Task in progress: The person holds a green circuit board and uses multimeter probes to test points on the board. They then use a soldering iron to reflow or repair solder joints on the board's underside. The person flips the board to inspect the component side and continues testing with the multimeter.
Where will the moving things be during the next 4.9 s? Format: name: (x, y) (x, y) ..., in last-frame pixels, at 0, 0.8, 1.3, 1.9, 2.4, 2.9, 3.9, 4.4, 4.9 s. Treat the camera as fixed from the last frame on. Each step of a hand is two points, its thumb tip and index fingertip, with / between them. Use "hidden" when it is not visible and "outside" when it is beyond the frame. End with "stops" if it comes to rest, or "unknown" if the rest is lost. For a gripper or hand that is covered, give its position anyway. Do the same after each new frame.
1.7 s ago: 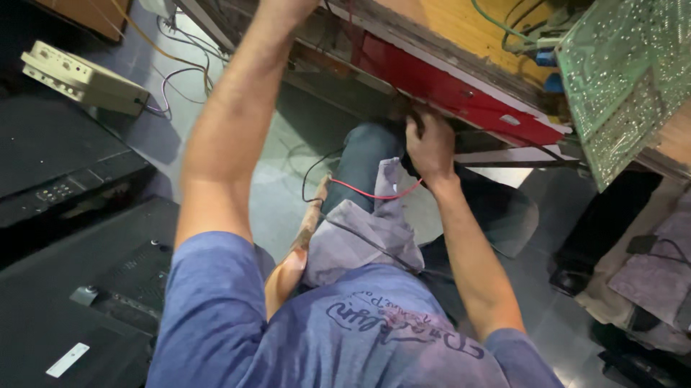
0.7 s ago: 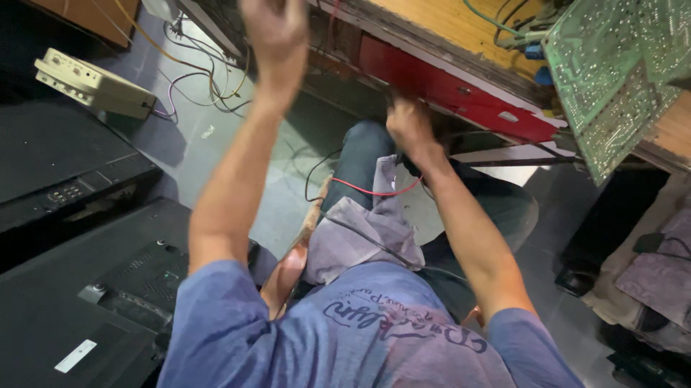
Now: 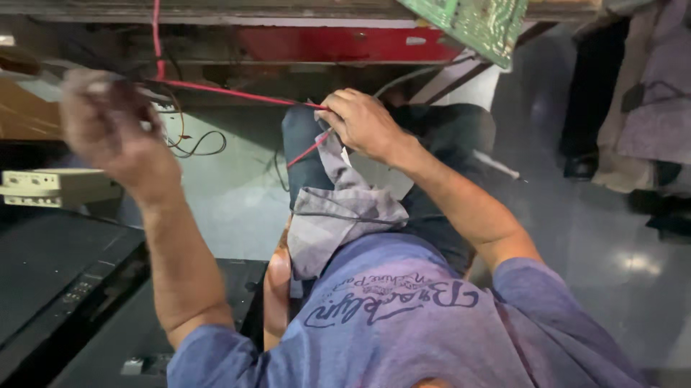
red-tipped grey multimeter probe: hidden hidden hidden (361, 138) (374, 131) (333, 113) (348, 100) (380, 47) (368, 48)
black-tipped grey multimeter probe: hidden hidden hidden (359, 125) (410, 122) (431, 107) (473, 87) (486, 69) (473, 72)
left hand: (116, 85)/(132, 86) (273, 172)/(264, 164) (4, 279)/(67, 246) (346, 153)/(352, 110) (389, 123)/(384, 86) (344, 118)/(351, 85) (376, 78)/(370, 58) (420, 26)/(410, 6) (405, 31)/(399, 11)
right hand: (317, 113)/(325, 110) (301, 155)/(299, 136) (293, 98)/(304, 91) (360, 161)/(370, 135) (394, 137)/(421, 129) (455, 114)/(431, 90) (466, 87)/(468, 64) (466, 50)/(474, 38) (451, 53)/(459, 45)

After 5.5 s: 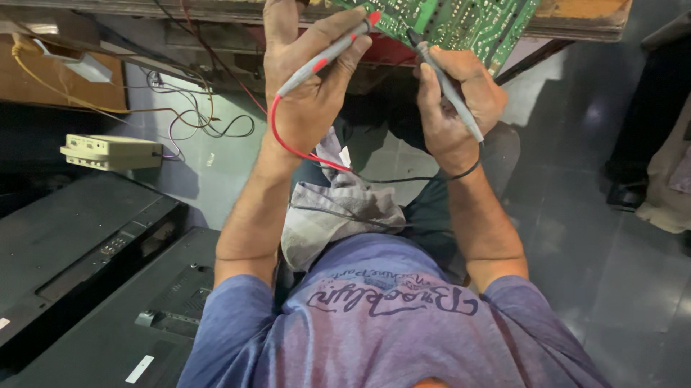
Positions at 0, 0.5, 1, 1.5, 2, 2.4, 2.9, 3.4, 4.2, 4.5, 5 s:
red-tipped grey multimeter probe: (327, 55) (346, 44) (355, 38) (359, 63) (368, 67) (372, 65) (378, 62) (389, 48) (385, 58) (349, 61) (327, 50)
black-tipped grey multimeter probe: (447, 87) (456, 77) (461, 70) (477, 70) (481, 68) (485, 63) (484, 58) (490, 42) (477, 58) (473, 80) (422, 100)
left hand: (369, 39)/(357, 11) (376, 27)/outside (384, 25)/outside (400, 50)/(389, 18) (404, 52)/(394, 22) (408, 53)/(398, 21) (409, 48)/(402, 19) (414, 35)/(411, 9) (412, 41)/(409, 14) (390, 42)/(385, 14) (370, 21)/(367, 2)
right hand: (425, 63)/(433, 53) (432, 49)/(438, 39) (442, 45)/(448, 34) (455, 54)/(464, 37) (459, 57)/(464, 33) (463, 54)/(465, 32) (461, 51)/(463, 28) (465, 30)/(463, 13) (457, 48)/(460, 26) (452, 65)/(459, 40) (406, 81)/(417, 55)

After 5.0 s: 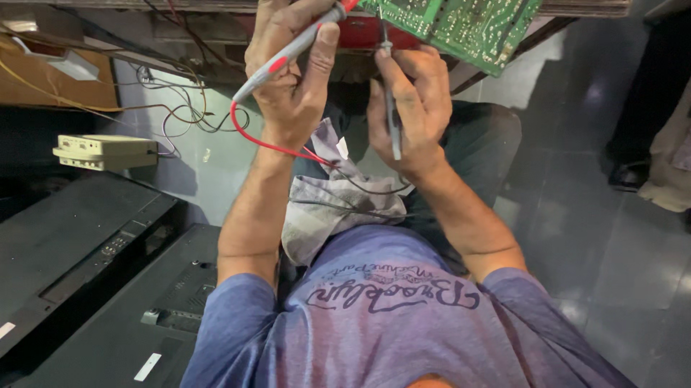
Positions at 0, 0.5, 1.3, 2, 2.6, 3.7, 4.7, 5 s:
red-tipped grey multimeter probe: (294, 51) (309, 55) (313, 62) (290, 65) (276, 71) (278, 77) (274, 51) (288, 51)
black-tipped grey multimeter probe: (391, 95) (390, 90) (388, 91) (407, 90) (413, 90) (422, 76) (422, 53) (427, 48)
left hand: (333, 21)/(328, 3) (349, 27)/(345, 5) (348, 31)/(346, 13) (324, 42)/(324, 25) (308, 49)/(306, 25) (311, 52)/(305, 32) (310, 31)/(309, 10) (322, 29)/(318, 10)
right hand: (376, 77)/(382, 52) (377, 76)/(383, 45) (372, 80)/(380, 47) (393, 75)/(402, 46) (396, 76)/(407, 52) (403, 60)/(414, 34) (406, 42)/(410, 13) (411, 40)/(413, 11)

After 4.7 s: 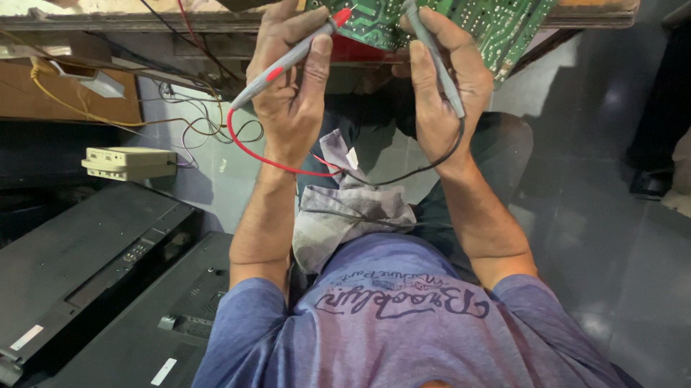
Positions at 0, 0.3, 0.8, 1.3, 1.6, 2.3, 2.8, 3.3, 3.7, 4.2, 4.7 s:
red-tipped grey multimeter probe: (289, 59) (302, 59) (314, 57) (312, 58) (315, 59) (317, 58) (314, 59) (319, 54) (331, 48) (335, 45) (328, 57)
black-tipped grey multimeter probe: (435, 58) (440, 53) (441, 51) (445, 46) (446, 45) (457, 45) (455, 44) (451, 38) (453, 34) (450, 32) (443, 48)
left hand: (324, 39)/(323, 18) (336, 36)/(332, 19) (350, 35)/(344, 13) (347, 35)/(340, 13) (352, 34)/(343, 12) (351, 33)/(345, 13) (347, 35)/(340, 16) (347, 32)/(342, 8) (359, 27)/(349, 5) (362, 25)/(352, 3) (357, 33)/(349, 10)
right hand: (419, 48)/(423, 19) (424, 45)/(426, 16) (426, 42)/(426, 14) (430, 37)/(423, 10) (429, 36)/(421, 11) (438, 31)/(423, 14) (437, 30)/(422, 14) (438, 25)/(425, 8) (440, 19)/(432, 5) (439, 23)/(430, 6) (427, 37)/(423, 15)

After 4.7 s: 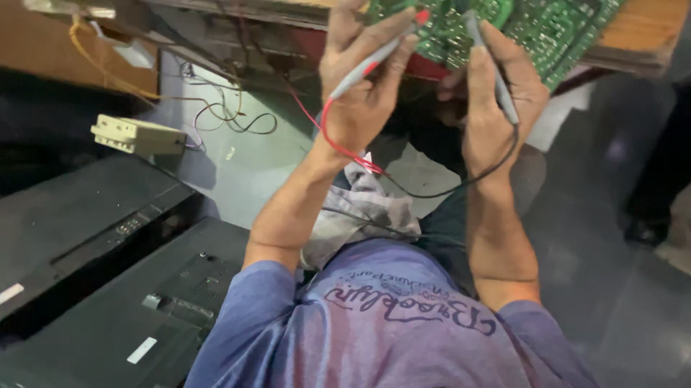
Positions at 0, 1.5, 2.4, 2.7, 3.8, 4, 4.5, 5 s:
red-tipped grey multimeter probe: (376, 57) (378, 50) (358, 46) (362, 44) (370, 37) stops
black-tipped grey multimeter probe: (491, 67) (500, 60) (499, 65) (503, 63) stops
left hand: (410, 37)/(408, 12) (413, 35)/(409, 11) (391, 33)/(396, 6) (395, 28)/(397, 1) (402, 24)/outside stops
right hand: (478, 53)/(476, 31) (488, 46)/(485, 27) (489, 54)/(485, 31) (491, 46)/(485, 27) stops

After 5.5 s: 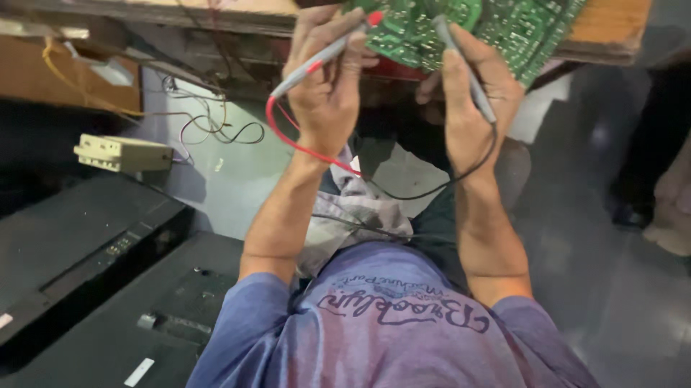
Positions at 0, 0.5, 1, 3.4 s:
red-tipped grey multimeter probe: (326, 56) (304, 64) (297, 65) (310, 102)
black-tipped grey multimeter probe: (465, 69) (442, 76) (433, 76) hidden
green circuit board: (475, 30) (468, 41) (462, 34) (449, 95)
left hand: (357, 36)/(360, 14) (336, 42)/(339, 21) (328, 46)/(330, 22) (315, 96)/(332, 79)
right hand: (451, 54)/(449, 32) (424, 67)/(429, 38) (415, 69)/(423, 39) unknown

